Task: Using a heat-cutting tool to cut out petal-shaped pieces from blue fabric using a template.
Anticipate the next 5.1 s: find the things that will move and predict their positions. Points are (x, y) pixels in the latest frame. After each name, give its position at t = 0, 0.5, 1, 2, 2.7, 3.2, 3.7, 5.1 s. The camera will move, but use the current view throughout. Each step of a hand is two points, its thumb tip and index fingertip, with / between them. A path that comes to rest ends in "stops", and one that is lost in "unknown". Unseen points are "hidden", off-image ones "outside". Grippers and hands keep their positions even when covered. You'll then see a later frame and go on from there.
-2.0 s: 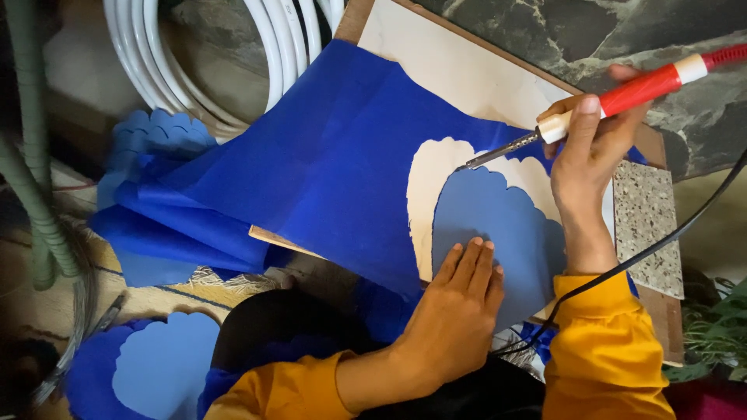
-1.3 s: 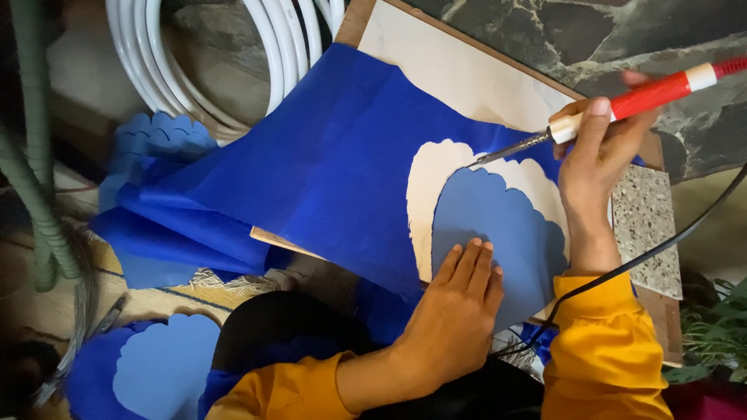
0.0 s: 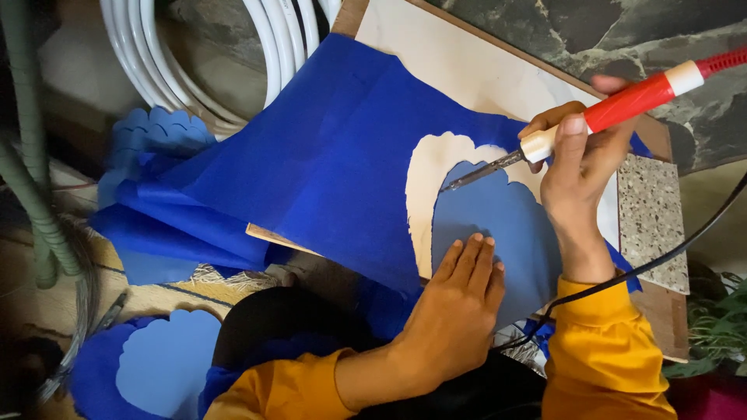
red and white soldering iron: (585, 124) (579, 131) (573, 139) (577, 136) (582, 130) (564, 144) (558, 153) (554, 155)
left hand: (490, 317)/(501, 265) (489, 315)/(500, 265) (491, 313)/(500, 264) (491, 314)/(501, 265) (490, 315)/(500, 266) (491, 312)/(500, 265) (489, 308)/(499, 264) (492, 298)/(501, 261)
right hand: (576, 114)/(589, 87) (569, 124)/(582, 94) (558, 139)/(568, 104) (564, 131)/(578, 100) (570, 122)/(582, 97) (554, 144)/(561, 112) (542, 158)/(546, 122) (539, 163)/(540, 126)

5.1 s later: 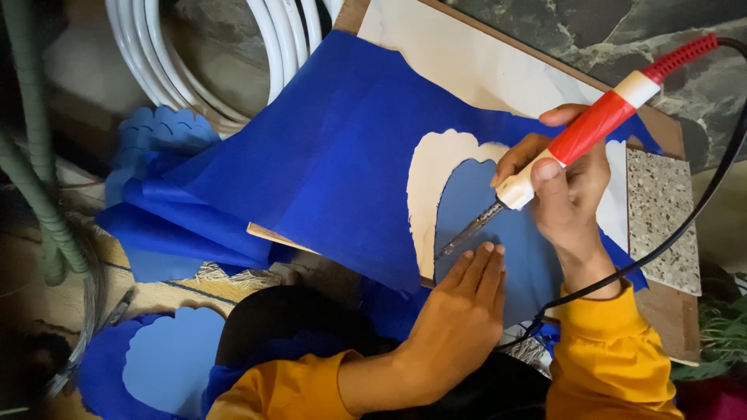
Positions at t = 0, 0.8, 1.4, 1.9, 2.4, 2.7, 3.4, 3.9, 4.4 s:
red and white soldering iron: (557, 154) (560, 148) outside (687, 268) (729, 294) stops
left hand: (494, 299)/(504, 261) (492, 300)/(504, 258) (496, 292)/(503, 268) (497, 302)/(520, 286) (478, 301)/(484, 255) (436, 250)/(438, 201) (413, 225)/(438, 202) (421, 218)/(441, 198) (439, 209)/(445, 173)
right hand: (541, 162)/(543, 124) (544, 154)/(550, 117) outside (706, 265)/(697, 264) (502, 269)/(500, 231) stops

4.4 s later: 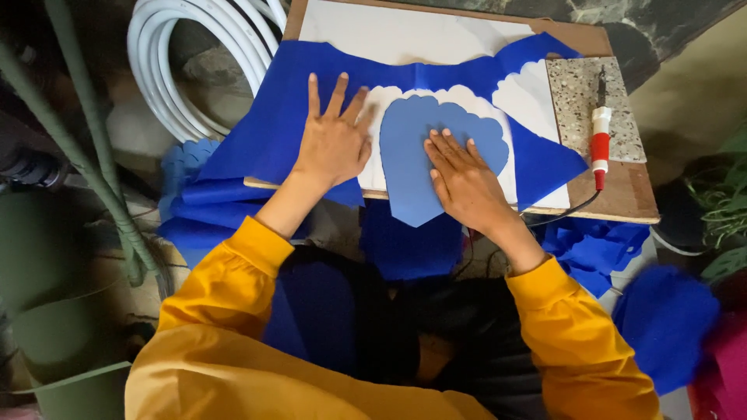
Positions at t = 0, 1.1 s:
left hand: (374, 140)/(373, 114) (396, 199)/(410, 194)

